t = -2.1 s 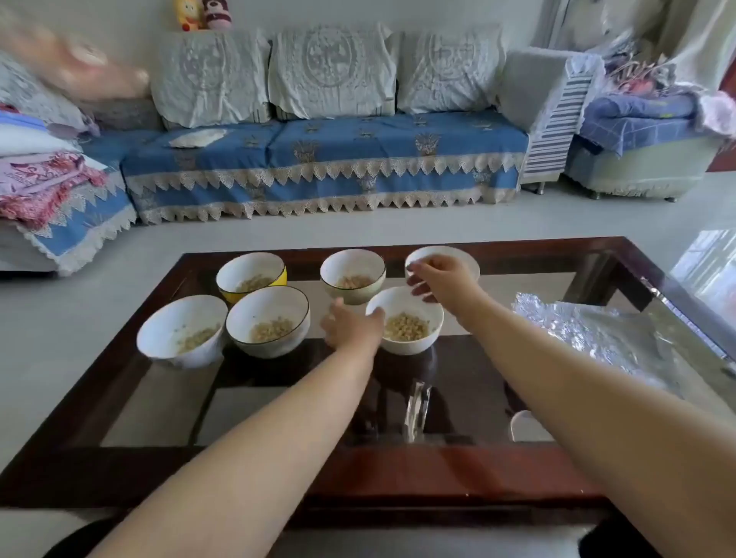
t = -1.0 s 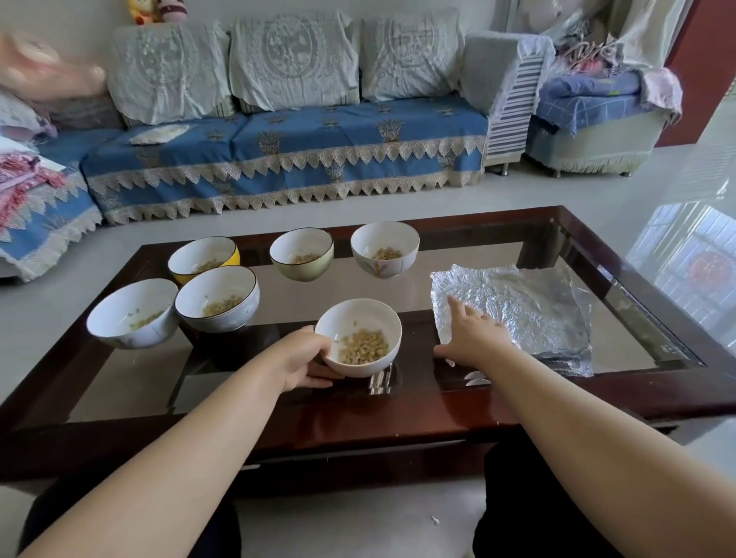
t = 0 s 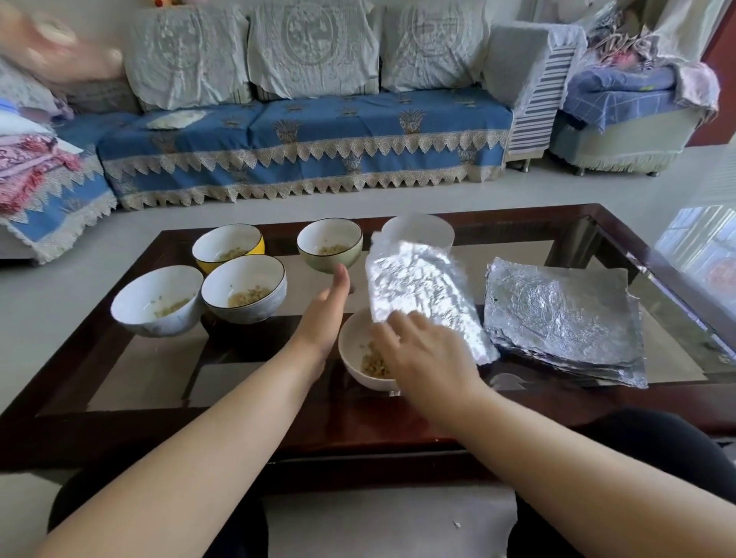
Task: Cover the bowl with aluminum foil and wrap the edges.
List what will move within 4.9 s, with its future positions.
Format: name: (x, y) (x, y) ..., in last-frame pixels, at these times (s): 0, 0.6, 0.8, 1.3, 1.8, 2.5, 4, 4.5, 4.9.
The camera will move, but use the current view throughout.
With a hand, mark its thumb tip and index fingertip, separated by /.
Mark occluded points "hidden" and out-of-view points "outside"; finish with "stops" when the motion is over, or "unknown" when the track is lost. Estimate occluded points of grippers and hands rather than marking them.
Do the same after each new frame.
aluminum foil sheet: (425, 293) (390, 348) (390, 348) (378, 335) (378, 336) (374, 340) stops
left hand: (345, 264)/(367, 283) (330, 306)/(332, 309) (352, 317)/(341, 318) (346, 334)/(340, 338) (337, 321)/(321, 324) (370, 336)/(367, 298) (377, 367)/(330, 284) (378, 382)/(329, 296) (360, 341)/(328, 285)
right hand: (408, 355)/(391, 332) (418, 303)/(448, 300) (412, 336)/(428, 333) (411, 337)/(418, 343) (411, 319)/(430, 320) (374, 332)/(374, 295) (378, 373)/(376, 301) (380, 386)/(383, 298) (396, 374)/(394, 283)

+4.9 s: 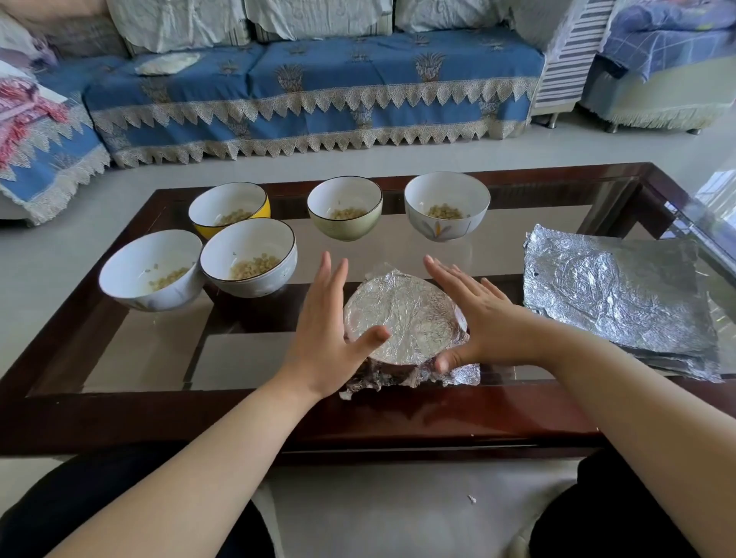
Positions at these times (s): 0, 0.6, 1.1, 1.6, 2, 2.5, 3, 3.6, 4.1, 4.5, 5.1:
aluminum foil sheet: (403, 324) (416, 329) (421, 330) (422, 332) (420, 332) (423, 332) (422, 335) (413, 335) (408, 336) stops
left hand: (392, 327)/(347, 256) (444, 337)/(413, 274) (448, 353)/(431, 281) (447, 353)/(438, 285) (446, 350)/(441, 285) (448, 349)/(444, 285) (447, 348)/(441, 287) (446, 341)/(436, 285) (444, 355)/(415, 283) (439, 374)/(412, 288) (440, 371)/(411, 290)
right hand: (433, 366)/(427, 254) (429, 301)/(436, 290) (434, 303)/(422, 290) (438, 299)/(432, 303) (434, 292)/(432, 307) (432, 293)/(430, 316) (437, 295)/(432, 297) (436, 299)/(427, 302) (426, 295)/(424, 297) (431, 296)/(420, 299) (434, 310)/(437, 320)

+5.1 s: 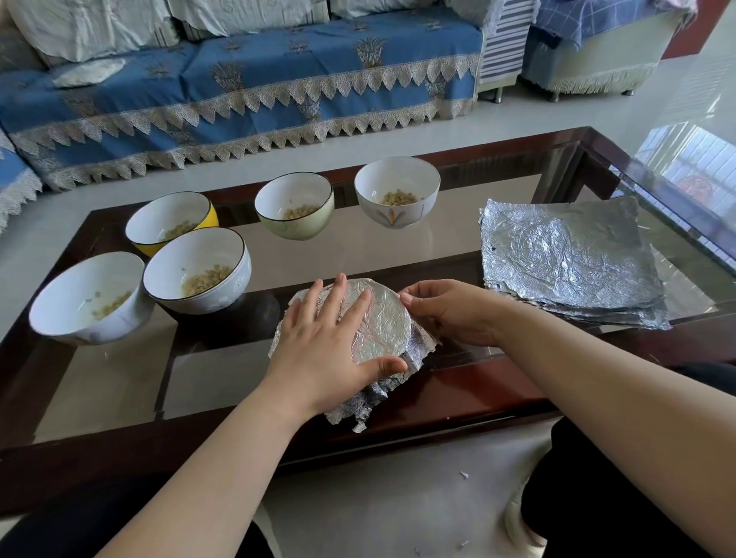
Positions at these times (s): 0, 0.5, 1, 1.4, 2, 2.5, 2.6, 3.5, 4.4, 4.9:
left hand: (403, 362)/(369, 282) (400, 361)/(368, 282) (401, 360)/(367, 282) (401, 356)/(365, 281) (398, 355)/(366, 279) (399, 352)/(365, 279) (399, 352)/(365, 278) (403, 349)/(366, 281) stops
right hand: (396, 299)/(399, 308) (400, 292)/(410, 310) (397, 293)/(398, 305) (393, 288)/(405, 308) (399, 309)/(398, 308) (403, 305)/(394, 304) (406, 305)/(390, 302) (397, 297)/(388, 281) (400, 297)/(382, 291) (399, 301)/(376, 297)

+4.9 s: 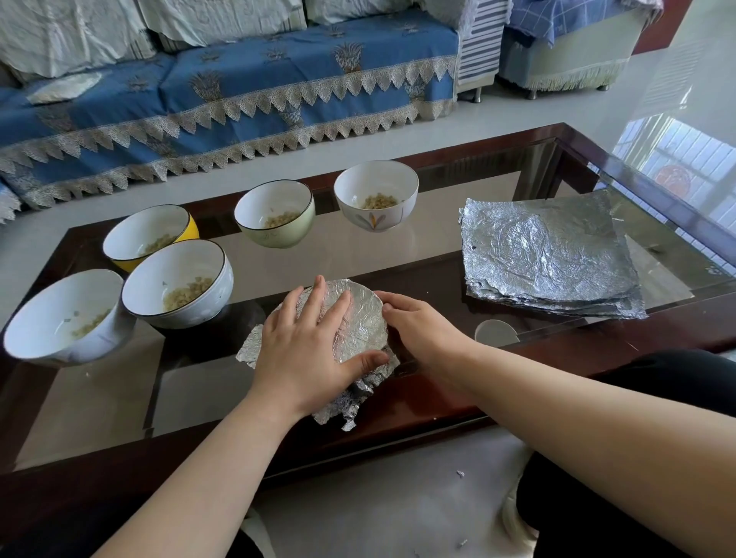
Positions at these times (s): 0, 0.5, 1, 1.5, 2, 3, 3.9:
left hand: (384, 351)/(348, 285) (383, 348)/(346, 286) (374, 347)/(329, 286) (386, 362)/(356, 287) stops
right hand: (381, 304)/(358, 302) (375, 308)/(352, 308) (367, 287)/(359, 297) (387, 282)/(375, 289) (388, 293)/(377, 304) (389, 290)/(388, 301) (390, 296)/(385, 307)

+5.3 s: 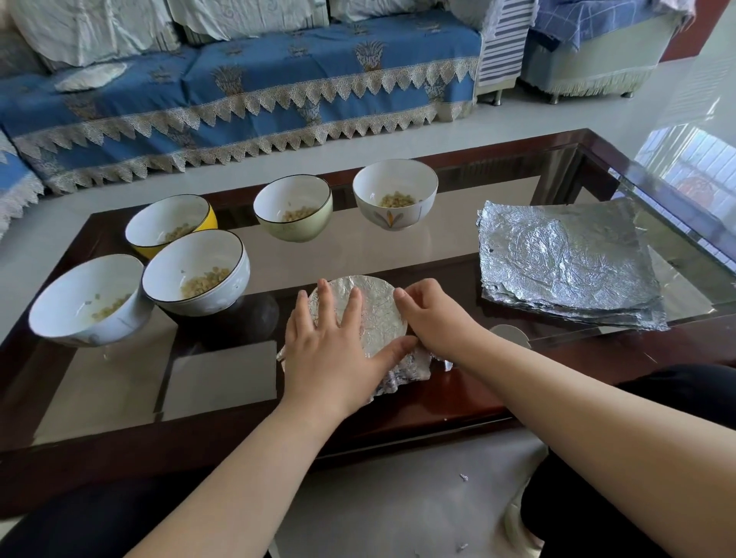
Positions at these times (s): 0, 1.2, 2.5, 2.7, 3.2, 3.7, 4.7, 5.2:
left hand: (408, 336)/(354, 280) (408, 353)/(382, 281) (407, 352)/(382, 281) (407, 353)/(382, 282) (403, 350)/(379, 280) (406, 341)/(369, 278) (393, 355)/(363, 280) (392, 355)/(365, 280)
right hand: (393, 285)/(402, 297) (395, 297)/(384, 304) (396, 288)/(393, 289) (407, 277)/(404, 297) (395, 300)/(390, 293) (395, 295)/(391, 285) (400, 300)/(392, 296) (403, 302)/(397, 292)

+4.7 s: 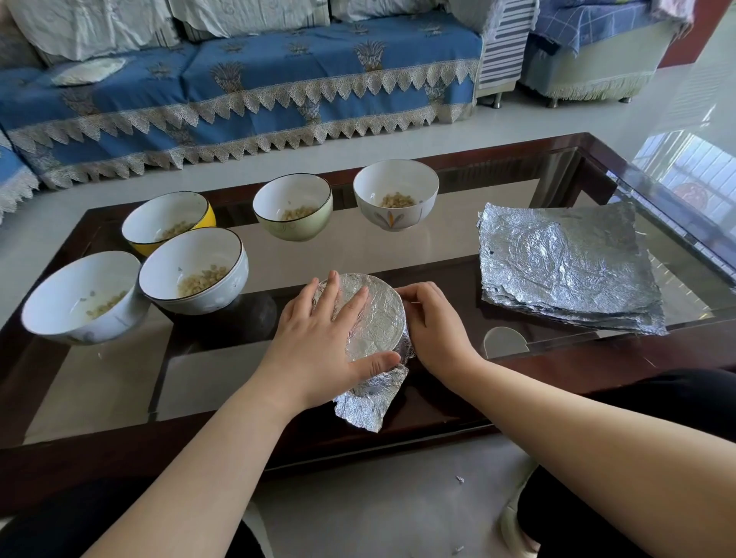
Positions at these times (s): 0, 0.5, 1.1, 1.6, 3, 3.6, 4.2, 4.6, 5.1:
left hand: (393, 356)/(364, 281) (392, 356)/(366, 280) (397, 351)/(368, 280) (397, 349)/(368, 280) (398, 360)/(349, 282) stops
right hand: (400, 301)/(392, 297) (403, 304)/(397, 293) (407, 297)/(392, 281) (398, 288)/(396, 298) (412, 310)/(394, 300) (407, 314)/(396, 288) (412, 316)/(397, 295) (411, 319)/(390, 312) (404, 316)/(387, 304)

